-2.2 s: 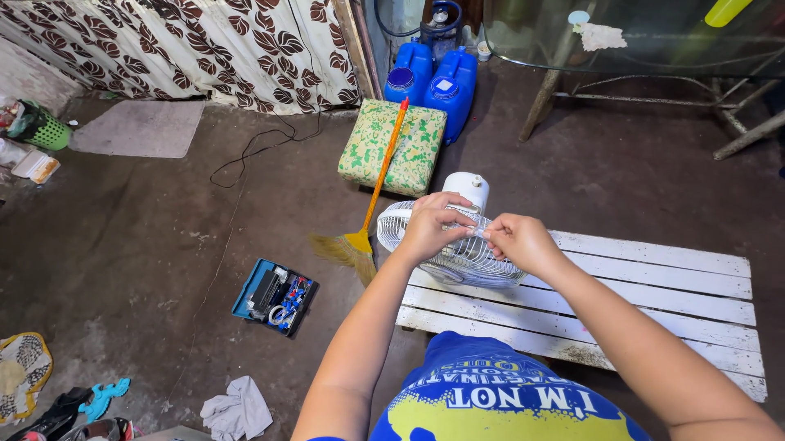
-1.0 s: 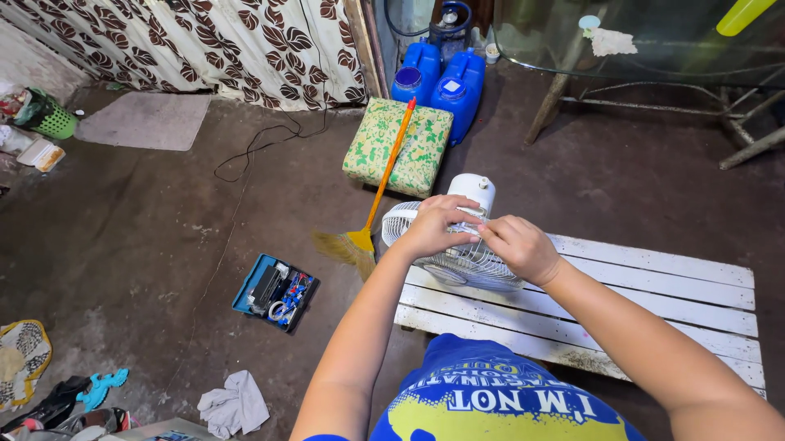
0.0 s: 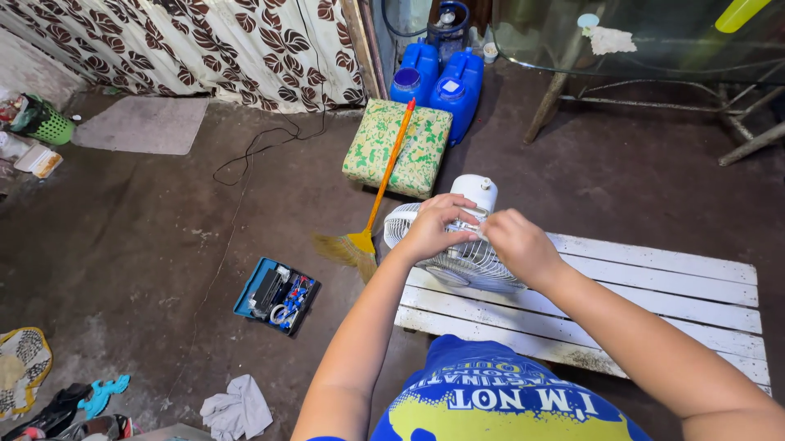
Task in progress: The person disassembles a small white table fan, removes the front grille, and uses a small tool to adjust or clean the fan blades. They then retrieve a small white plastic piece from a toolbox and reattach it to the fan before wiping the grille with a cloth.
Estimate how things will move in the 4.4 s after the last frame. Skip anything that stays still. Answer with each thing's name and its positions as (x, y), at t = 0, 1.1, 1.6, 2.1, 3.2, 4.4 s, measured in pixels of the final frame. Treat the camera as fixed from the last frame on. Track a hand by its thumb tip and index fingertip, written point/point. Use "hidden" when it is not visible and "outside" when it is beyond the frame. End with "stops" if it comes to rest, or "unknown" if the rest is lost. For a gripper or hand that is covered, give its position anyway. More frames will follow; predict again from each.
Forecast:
right hand: (493, 242)/(485, 231) (487, 246)/(479, 235) (479, 234)/(484, 232) (482, 240)/(478, 231) (481, 233)/(483, 225) (473, 234)/(476, 225)

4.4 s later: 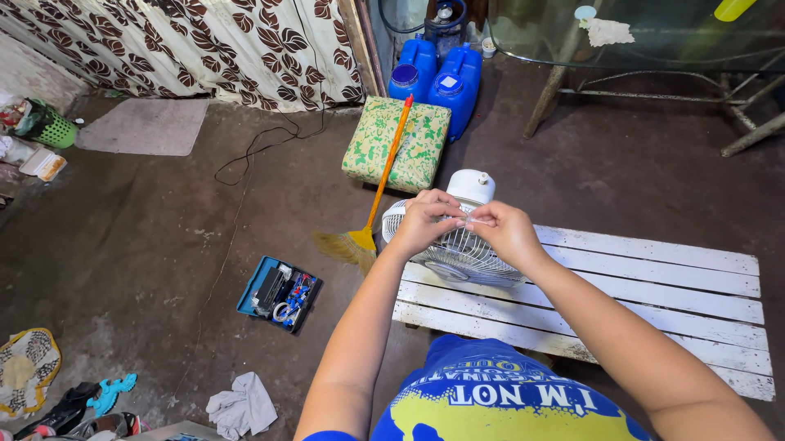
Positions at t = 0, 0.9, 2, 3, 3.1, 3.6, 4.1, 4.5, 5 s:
left hand: (461, 227)/(462, 218) (457, 228)/(457, 218) (439, 236)/(444, 218) (435, 262)/(411, 215) (435, 262)/(411, 217) (439, 266)/(413, 220) (433, 258)/(422, 215) (437, 247)/(424, 212) (439, 247)/(406, 211)
right hand: (469, 227)/(473, 218) (464, 225)/(468, 215) (476, 243)/(480, 227) (479, 244)/(481, 227) (480, 245)/(483, 231) (479, 258)/(484, 239) (459, 237)/(468, 224) (461, 253)/(464, 236) (470, 246)/(477, 210)

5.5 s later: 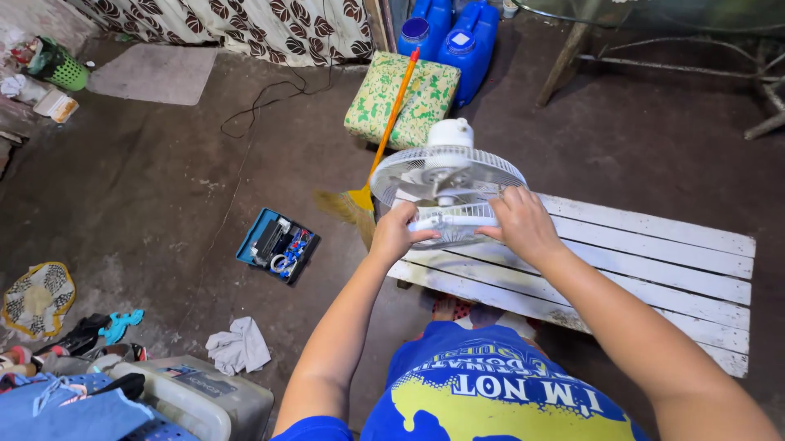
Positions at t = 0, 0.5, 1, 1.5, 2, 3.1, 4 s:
round white front fan grille: (451, 230) (565, 270) (558, 234) (541, 233) stops
small white plastic tie: hidden hidden (688, 264) (634, 268) (611, 266) hidden hidden
left hand: (438, 235)/(411, 220) (551, 249)/(522, 251) (564, 272)/(561, 272) (541, 296)/(541, 294) (530, 277)/(528, 274) outside outside
right hand: (482, 235)/(492, 202) (624, 257)/(632, 261) (670, 276)/(662, 270) (625, 280)/(615, 281) (615, 270)/(608, 261) (606, 267)/(594, 260) outside

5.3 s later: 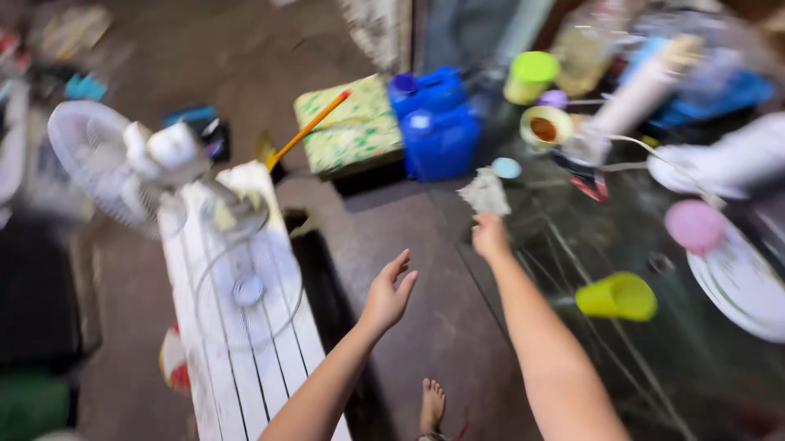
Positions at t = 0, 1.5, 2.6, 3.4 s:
small grey-green cleaning rag: (486, 195) (43, 412) (67, 212) (168, 245)
left hand: (414, 275)/(406, 251) outside/(48, 414) (64, 214)/(74, 214) (212, 240)/(216, 242)
right hand: (474, 224)/(475, 214) (84, 369)/(62, 376) (107, 224)/(113, 207) (205, 263)/(216, 245)

